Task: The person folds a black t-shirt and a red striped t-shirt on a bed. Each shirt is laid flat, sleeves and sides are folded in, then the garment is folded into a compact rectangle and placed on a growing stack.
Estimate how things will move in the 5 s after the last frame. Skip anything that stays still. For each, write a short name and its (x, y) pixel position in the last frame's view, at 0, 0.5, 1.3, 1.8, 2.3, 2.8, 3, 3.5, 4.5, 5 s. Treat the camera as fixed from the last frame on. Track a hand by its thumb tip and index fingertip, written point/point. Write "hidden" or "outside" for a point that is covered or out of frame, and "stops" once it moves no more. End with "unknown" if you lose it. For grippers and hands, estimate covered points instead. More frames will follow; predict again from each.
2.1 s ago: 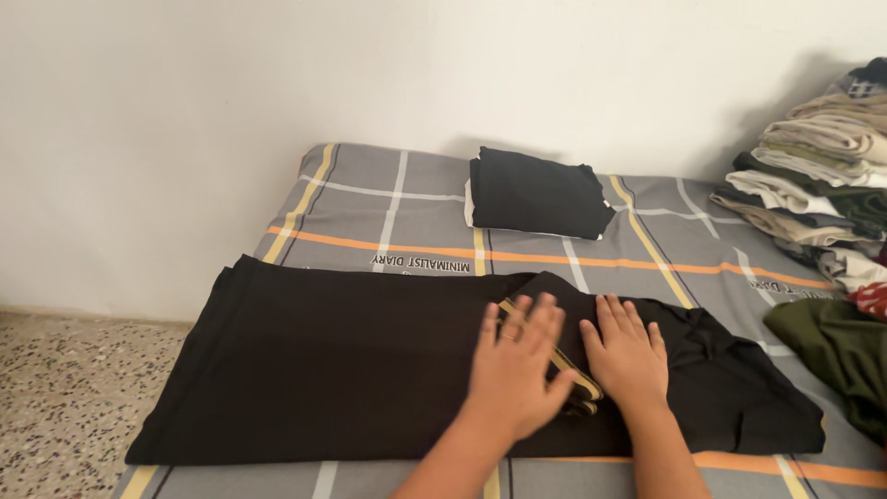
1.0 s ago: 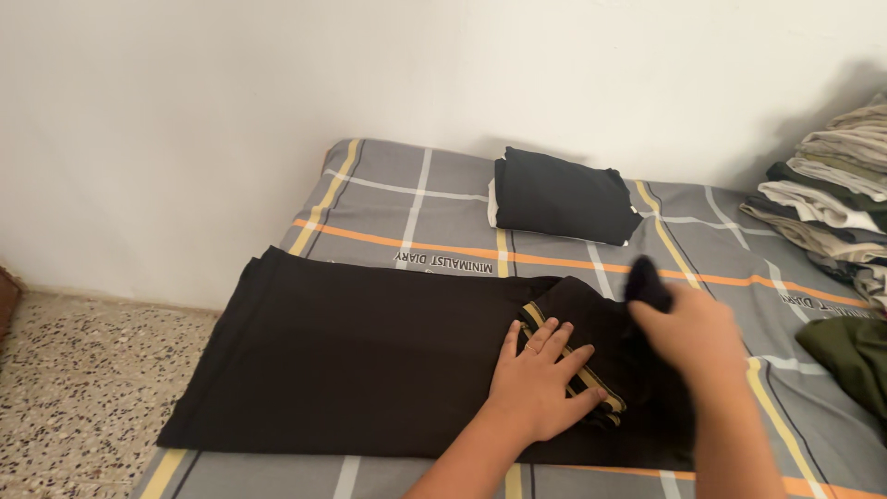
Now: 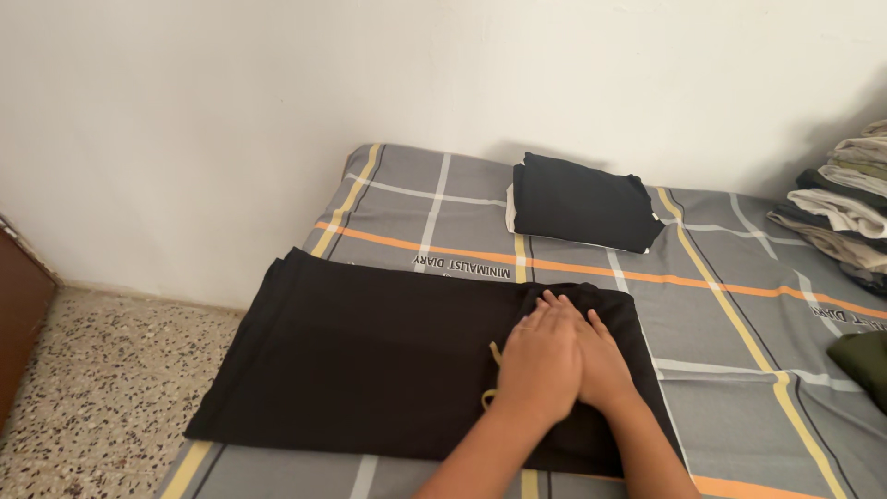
black t-shirt with yellow trim: (430, 366) (433, 367) (433, 367) (454, 369) (465, 377) (450, 375) stops
left hand: (572, 335)/(565, 301) (569, 342)/(540, 306) (537, 396)/(503, 339) (573, 393)/(554, 350) (584, 381)/(589, 361) (529, 358)/(511, 348) (521, 373)/(511, 345) (522, 373)/(512, 336) (569, 471)/(516, 343) outside/(495, 347)
right hand: (541, 354)/(538, 303) (559, 333)/(564, 300) (609, 364)/(634, 330) (651, 346)/(644, 353) (622, 335)/(629, 315) (562, 354)/(544, 326) (547, 359)/(535, 327) (539, 348)/(540, 311) (549, 324)/(566, 289) (564, 382)/(620, 336)

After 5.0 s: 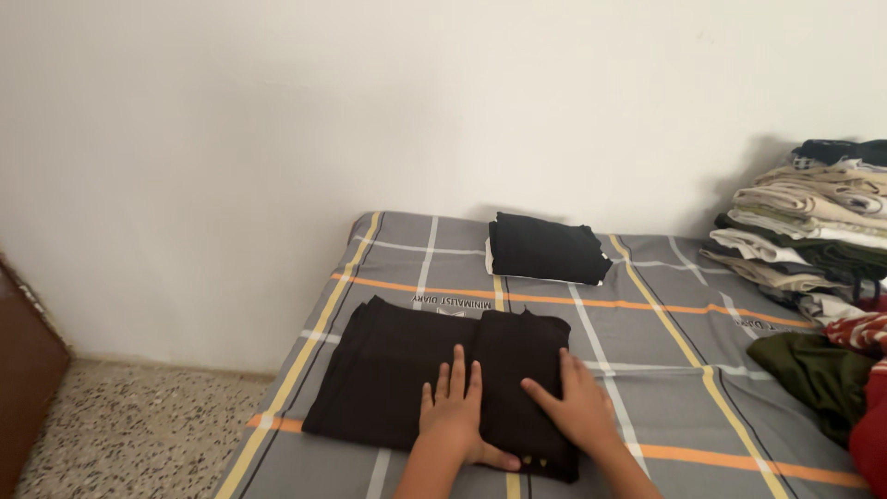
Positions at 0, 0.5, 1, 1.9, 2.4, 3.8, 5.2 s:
black t-shirt with yellow trim: (441, 385) (448, 383) (479, 378) (446, 366) (432, 379) (440, 338) (486, 369)
left hand: (515, 479)/(471, 362) (525, 395)/(500, 370) (528, 362)/(540, 357) (453, 381)/(454, 369) (405, 381)/(387, 346) (402, 326)/(379, 311) (423, 316)/(412, 326)
right hand: (526, 387)/(569, 349) (534, 374)/(538, 375) (557, 338)/(561, 337) (486, 344)/(479, 336) (429, 370)/(436, 338) (483, 306)/(488, 304) (547, 330)/(557, 339)

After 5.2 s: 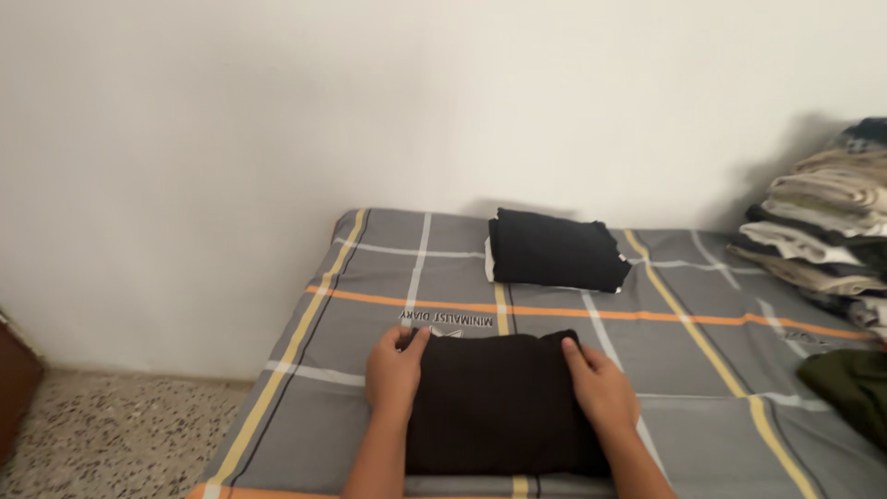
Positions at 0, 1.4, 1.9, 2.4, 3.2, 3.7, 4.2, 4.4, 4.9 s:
black t-shirt with yellow trim: (499, 405) (499, 401) (499, 401) (499, 401) (499, 401) (499, 401) (512, 405) (524, 387) (567, 234)
left hand: (424, 329)/(413, 339) (484, 350)/(449, 322) (482, 355)/(464, 319) (496, 392)/(488, 344) (470, 366)/(459, 339) (453, 350)/(406, 323) (459, 355)/(433, 349) (476, 332)/(445, 308) (520, 201)/(490, 198)
right hand: (568, 342)/(578, 349) (502, 351)/(515, 320) (493, 365)/(490, 330) (480, 394)/(477, 353) (481, 380)/(484, 344) (497, 363)/(524, 326) (553, 369)/(564, 375) (561, 356)/(561, 338) (606, 216)/(640, 196)

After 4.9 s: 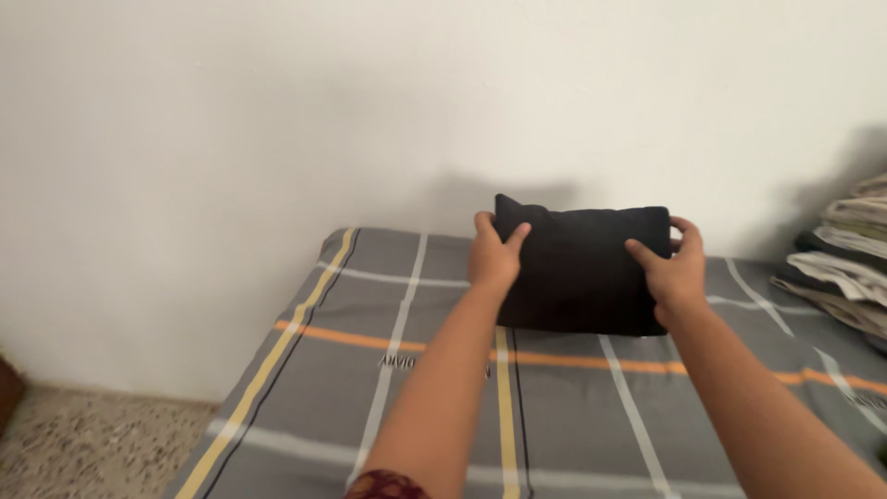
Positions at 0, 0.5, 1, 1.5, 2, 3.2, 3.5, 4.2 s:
left hand: (527, 227)/(493, 223) (568, 273)/(565, 243) (563, 282)/(533, 242) (535, 326)/(495, 289) (538, 391)/(496, 347) (550, 458)/(526, 421) (557, 478)/(537, 432) (442, 385)/(426, 344)
right hand: (628, 247)/(669, 224) (576, 256)/(579, 243) (572, 275)/(583, 249) (596, 322)/(615, 287) (629, 389)/(643, 359) outside outside (457, 346)/(476, 264)

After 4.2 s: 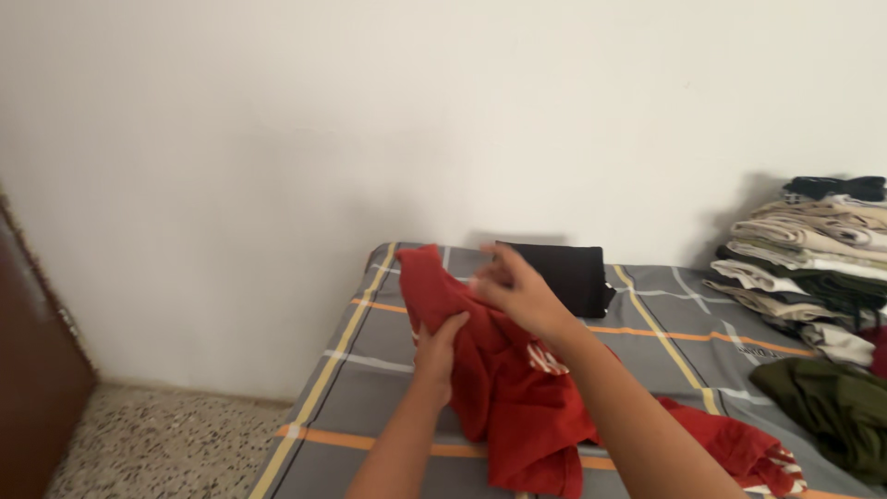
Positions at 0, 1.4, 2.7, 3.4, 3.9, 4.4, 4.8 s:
red t-shirt with white stripes: (534, 395) (503, 297) (476, 364) (450, 378) (448, 374) (454, 371) (454, 371)
left hand: (463, 314)/(451, 301) (335, 215)/(358, 231) (380, 358)/(362, 364) (560, 464)/(557, 440) (530, 447)/(533, 430) (449, 389)/(438, 356) (468, 399)/(446, 357)
right hand: (474, 285)/(483, 250) (780, 174)/(780, 168) (638, 354)/(636, 365) (609, 333)/(613, 334) (577, 365)/(578, 363) (570, 341)/(579, 323) (531, 371)/(541, 347)

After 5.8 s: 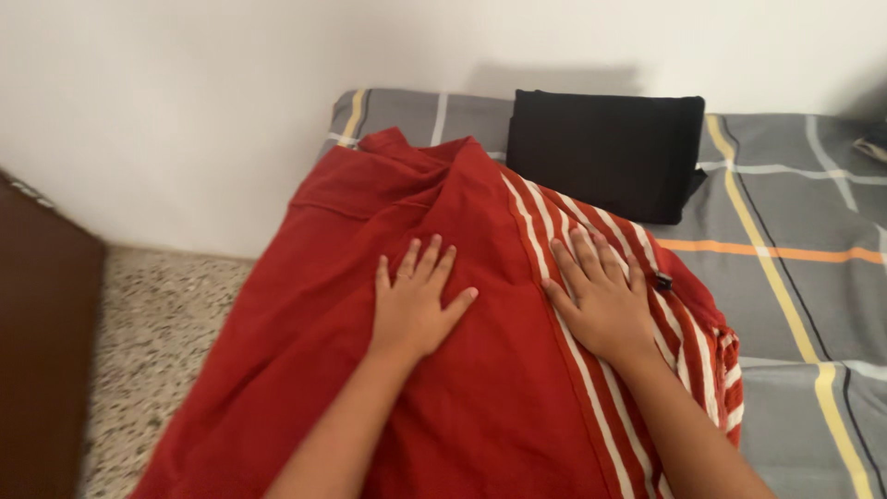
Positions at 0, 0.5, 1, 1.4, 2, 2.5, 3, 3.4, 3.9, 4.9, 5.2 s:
black t-shirt with yellow trim: (604, 154) (604, 154) (604, 154) (604, 154) (619, 175) (634, 156) (626, 141) stops
stack of folded dark and white shirts: (696, 180) (696, 180) (696, 180) (696, 180) (618, 131) (628, 105) (623, 85) stops
red t-shirt with white stripes: (464, 333) (464, 333) (464, 333) (464, 333) (464, 333) (464, 333) (464, 333) (464, 333) (464, 333) (476, 358) (466, 390)
left hand: (470, 295)/(447, 249) (473, 341)/(445, 295) (442, 425)/(424, 367) (436, 323)/(418, 273) (577, 175)/(526, 167) (579, 141)/(531, 141) (540, 346)/(524, 306) (319, 341)/(260, 320) (280, 376)/(240, 363) (276, 474)/(281, 434) (246, 478)/(248, 439)
right hand: (549, 286)/(559, 241) (561, 338)/(571, 298) (579, 407)/(585, 355) (632, 305)/(665, 281) (638, 200)/(694, 192) (669, 164)/(742, 148) (553, 313)/(561, 280) (633, 335)/(639, 328) (620, 359)/(656, 317) (724, 412)/(742, 397) (789, 408)/(799, 387)

